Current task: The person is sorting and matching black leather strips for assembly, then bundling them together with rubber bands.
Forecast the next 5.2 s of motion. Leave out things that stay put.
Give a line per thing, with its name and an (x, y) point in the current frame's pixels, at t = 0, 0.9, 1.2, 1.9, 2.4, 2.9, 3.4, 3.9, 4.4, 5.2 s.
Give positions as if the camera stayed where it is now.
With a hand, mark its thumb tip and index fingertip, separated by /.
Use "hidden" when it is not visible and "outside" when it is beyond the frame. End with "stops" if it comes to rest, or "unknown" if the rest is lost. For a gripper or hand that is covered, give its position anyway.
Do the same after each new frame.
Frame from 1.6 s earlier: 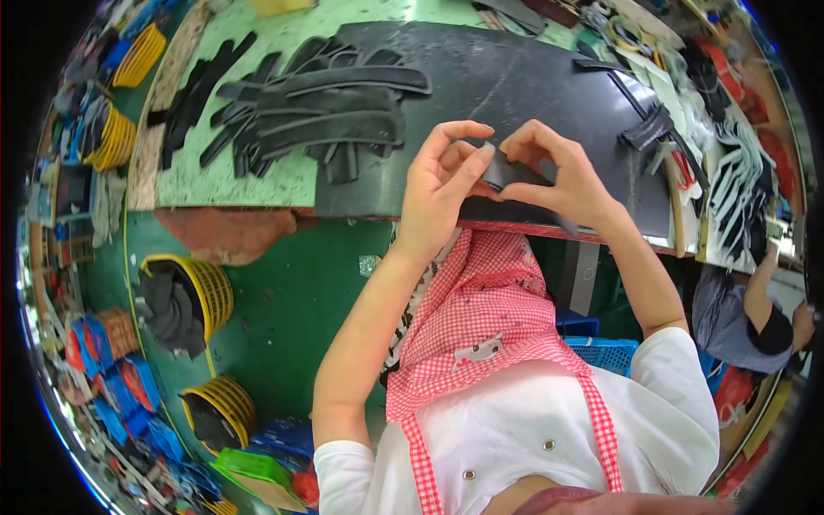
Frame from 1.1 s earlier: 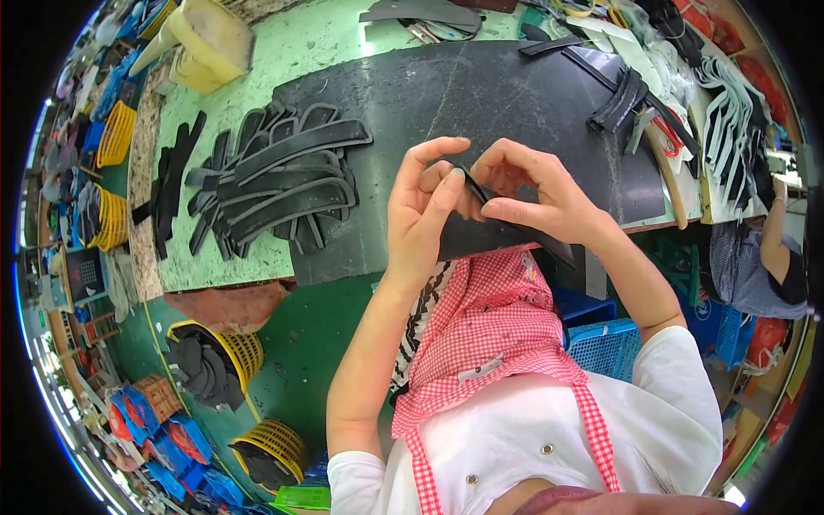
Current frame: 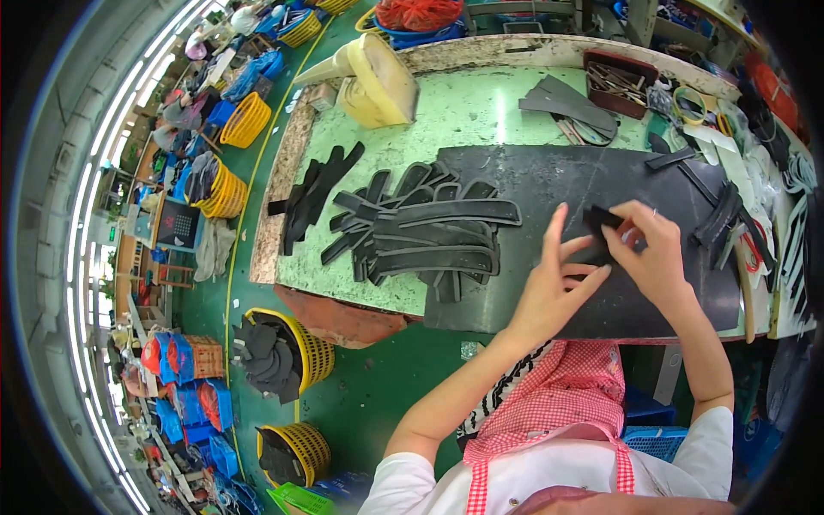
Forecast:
curved grey strip: (588, 289) (579, 300) (535, 287) (535, 287) (535, 287) (560, 315) (509, 319) (463, 253) stops
curved grey strip: hidden (587, 214) (569, 214) (569, 214) (569, 214) (569, 214) (561, 218) (588, 285) (589, 308) (557, 310)
black leather strip: hidden hidden (663, 163) (549, 292) (552, 289) (568, 296) (518, 324) (463, 255) stops
left hand: (593, 271)/(562, 211) (575, 301)/(580, 287) (545, 335)/(575, 322) (540, 360)/(544, 316) (545, 359)/(547, 314) (541, 343)/(552, 299) (501, 330)/(520, 320) (571, 273)/(578, 261) (569, 286)/(583, 298) (518, 307)/(519, 281)
right hand: (616, 226)/(620, 213) (630, 226)/(619, 195) (668, 173)/(666, 161) (549, 292)/(556, 292) (539, 289)/(548, 285) (619, 313)/(627, 325) (585, 223)/(589, 213) (600, 274)/(596, 264) (594, 294)/(593, 293) (718, 229)/(707, 197)

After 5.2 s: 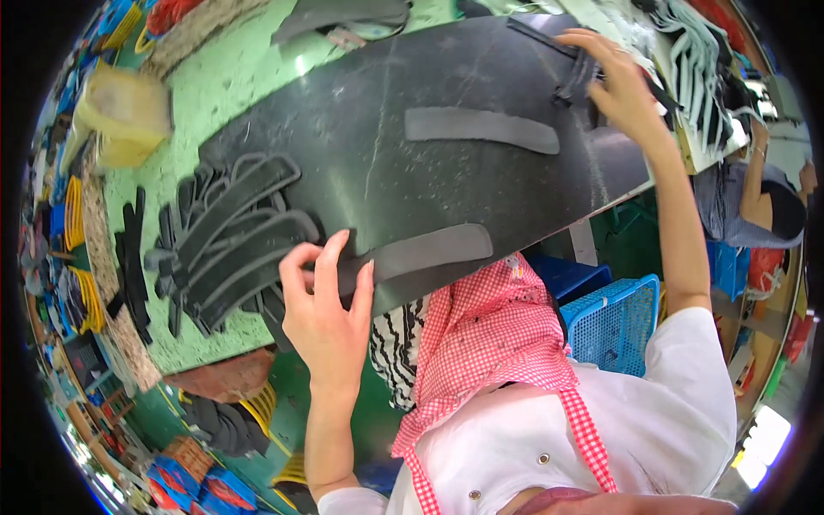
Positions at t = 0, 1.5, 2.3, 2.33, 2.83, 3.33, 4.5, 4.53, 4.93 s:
curved grey strip: (415, 252) (417, 230) (427, 218) (426, 218) (258, 220) hidden hidden hidden hidden
black leather strip: (573, 54) (420, 246) (428, 232) (427, 232) (258, 223) hidden hidden hidden hidden
black leather strip: hidden hidden hidden hidden hidden hidden (506, 18) (483, 45) (402, 235)
left hand: (366, 274)/(348, 246) (413, 307)/(396, 261) (427, 285)/(440, 238) (426, 284)/(439, 238) (251, 265)/(236, 235) (316, 201)/(311, 145) (433, 307)/(417, 258) (431, 308)/(412, 259) (430, 305)/(420, 265)
right hand: (590, 78)/(563, 44) (489, 220)/(504, 225) (489, 210)/(518, 209) (491, 210)/(519, 209) (380, 8)/outside (418, 70)/(404, 49) (516, 50)/(519, 45) (492, 78)/(497, 75) (394, 243)/(407, 229)

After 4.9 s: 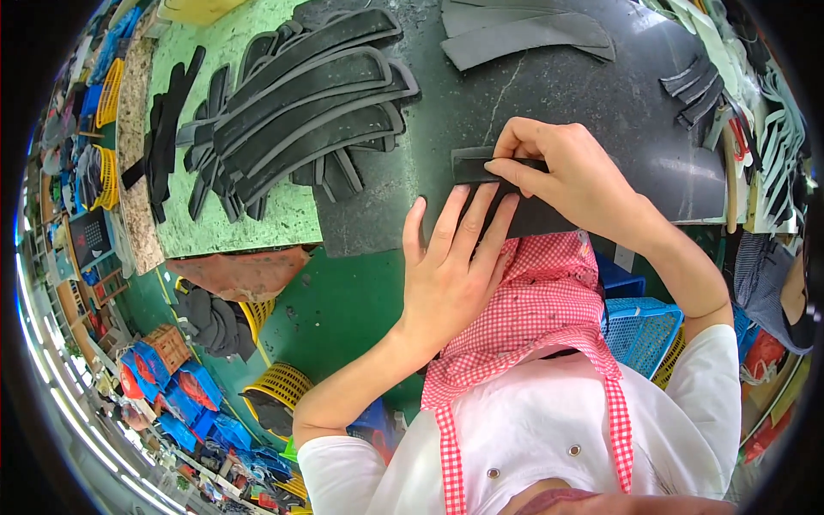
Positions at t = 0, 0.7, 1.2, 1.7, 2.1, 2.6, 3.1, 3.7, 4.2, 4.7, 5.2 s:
curved grey strip: (479, 153) (530, 150) (491, 226) (311, 116) hidden hidden hidden hidden hidden hidden hidden
curved grey strip: (525, 35) (525, 35) (525, 35) (585, 66) (579, 120) (548, 167) (505, 152) (505, 152) (557, 158) (367, 66) (290, 119)
black leather strip: (496, 169) (527, 165) (500, 241) (311, 119) hidden hidden hidden hidden hidden hidden hidden
black leather strip: hidden hidden hidden hidden hidden (654, 71) (529, 184) (506, 163) (544, 171) (362, 71) (294, 120)
left hand: (501, 250)/(510, 205) (497, 241)/(495, 179) (470, 245)/(495, 228) (529, 139)/(525, 62) (493, 107)/(512, 44) (526, 242)/(554, 195) (495, 251)/(503, 201) (503, 239)/(499, 176) (529, 233)/(538, 173) (371, 147)/(396, 80) (521, 98)/(535, 69)
right hand: (498, 172)/(510, 163) (601, 166)/(608, 181) (580, 97)/(587, 88) (618, 55)/(614, 51) (625, 141)/(630, 124) (668, 86)/(661, 68) (554, 164)/(556, 156) (531, 168)/(543, 161) (595, 184)/(614, 196) (529, 68)/(528, 46) (718, 56)/(705, 42)

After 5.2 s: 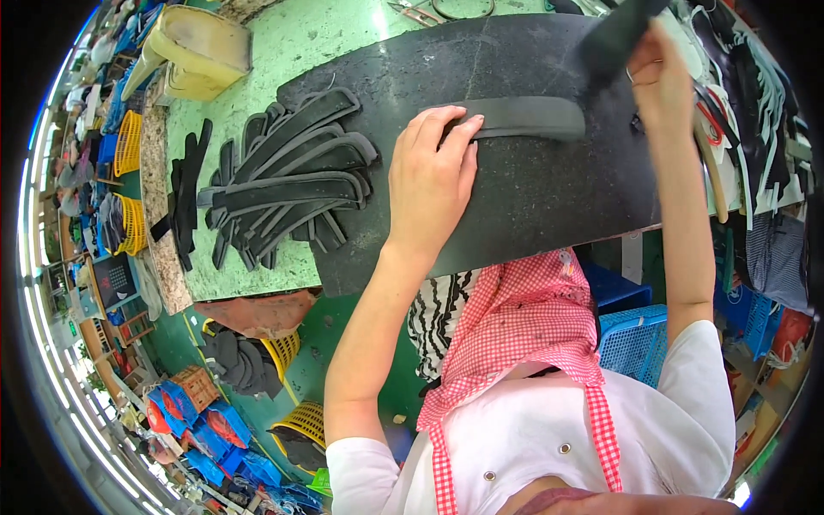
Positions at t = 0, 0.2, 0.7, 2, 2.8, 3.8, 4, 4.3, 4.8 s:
curved grey strip: hidden hidden (456, 172) (444, 204) (478, 194) (310, 225) stops
curved grey strip: hidden hidden hidden (462, 141) (462, 141) (497, 199) (511, 219) (499, 192) (474, 246)
curved grey strip: hidden hidden hidden (493, 142) (493, 142) (505, 188) (526, 199) (620, 115) (555, 117)
curved grey strip: (615, 39) (613, 43) (484, 132) (493, 72) stops
black leather strip: hidden hidden hidden (454, 223) (478, 207) (310, 227) stops
left hand: (470, 145)/(476, 115) (489, 156)/(475, 137) (469, 186)/(480, 208) (471, 286)/(468, 241) (466, 268)/(465, 223) (457, 196)/(449, 193) (488, 214)/(498, 239) (436, 234)/(448, 267) (404, 251)/(391, 232)
right hand: (658, 40)/(643, 31) (639, 48)/(631, 37) (516, 136)/(507, 127) (476, 216)/(487, 203) (550, 201)/(563, 208) (537, 193)/(523, 174) (536, 182)/(532, 168) (656, 55)/(642, 46) (662, 104)/(646, 81)

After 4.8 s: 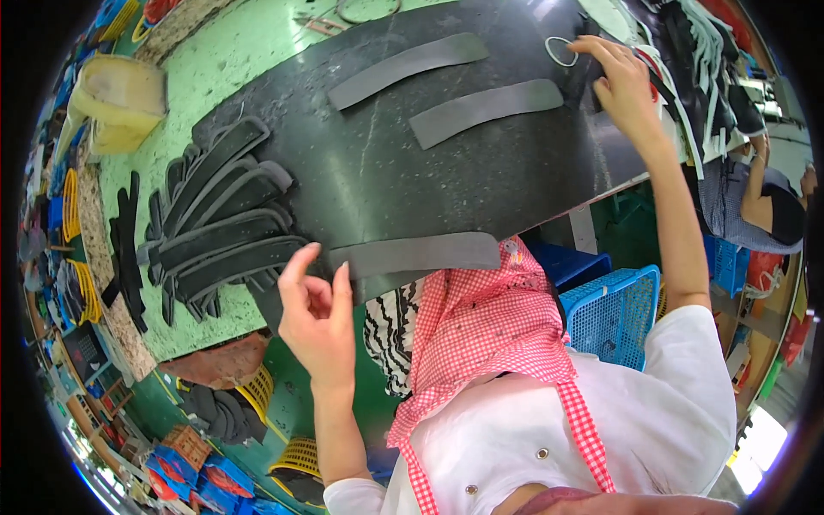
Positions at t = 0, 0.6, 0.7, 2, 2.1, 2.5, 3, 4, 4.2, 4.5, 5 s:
curved grey strip: (415, 254) (374, 243) (374, 243) (416, 267) (294, 234) (259, 234) (259, 234) (259, 234) (259, 234) hidden hidden
curved grey strip: (487, 107) (487, 107) (487, 107) (455, 112) (426, 140) (445, 165) (380, 217) (430, 185) (421, 256) (365, 250) (267, 241)
curved grey strip: (407, 64) (407, 64) (407, 64) (407, 64) (407, 64) (407, 64) (407, 64) (407, 64) (407, 64) (402, 106) (464, 179)
black leather strip: (579, 75) (420, 241) (412, 244) (417, 282) (295, 237) (259, 236) (259, 236) (259, 236) (259, 236) hidden hidden
black leather strip: hidden hidden hidden (556, 70) (556, 70) (528, 47) (401, 227) (432, 201) (429, 264) (370, 257) (267, 243)
left hand: (342, 273)/(324, 256) (425, 309)/(414, 270) (422, 309)/(412, 269) (377, 288)/(391, 269) (293, 275)/(302, 239) (454, 255)/(433, 197) (437, 297)/(425, 247) (462, 262)/(449, 201) (425, 287)/(440, 263) (262, 239)/(267, 205) (429, 270)/(423, 207)
right hand: (594, 72)/(574, 51) (436, 222)/(439, 212) (410, 242)/(418, 232) (488, 154)/(479, 130) (476, 165)/(461, 141) (553, 47)/(549, 32) (404, 221)/(414, 209) (491, 167)/(514, 161) (460, 110)/(463, 91) (472, 98)/(460, 68) (550, 52)/(552, 45)

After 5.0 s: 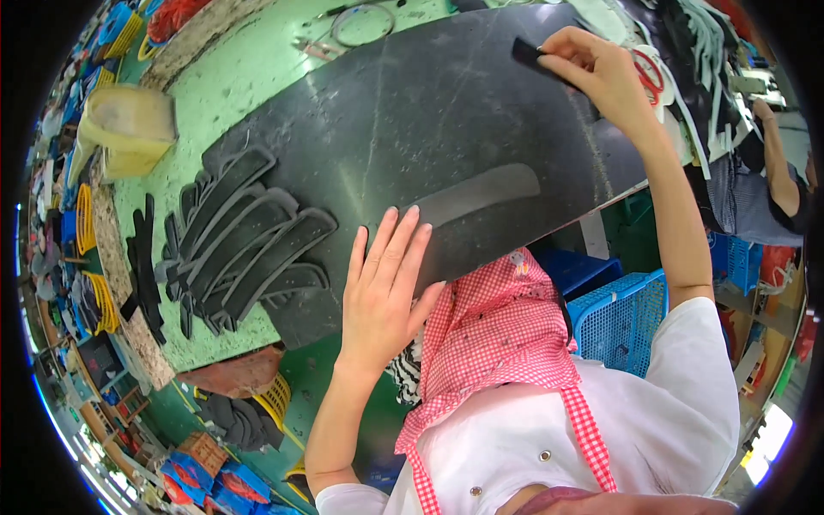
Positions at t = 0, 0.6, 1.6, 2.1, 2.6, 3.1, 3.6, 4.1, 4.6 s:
pile of layered black and grey strips: (242, 245) (242, 245) (242, 245) (242, 245) (242, 245) (227, 254) (253, 251) (262, 255) (257, 260)
curved grey strip: (470, 194) (455, 203) (455, 203) (453, 191) (446, 197) hidden hidden hidden hidden
black leather strip: (541, 62) (449, 130) (425, 217) (456, 205) (446, 203) hidden hidden hidden hidden
left hand: (437, 283)/(430, 223) (443, 298)/(438, 251) (448, 285)/(422, 232) (469, 269)/(444, 211) (488, 268)/(478, 211) (301, 303)/(269, 294) (300, 289)/(294, 283) (261, 309)/(267, 283) (239, 291)/(247, 266)
right hand: (552, 62)/(554, 54) (479, 116)/(441, 100) (443, 214)/(460, 207) (508, 183)/(528, 183) (505, 195)/(505, 173) (239, 213)/(230, 179) (178, 253)/(166, 239) (198, 221)/(186, 222) (195, 284)/(224, 233)

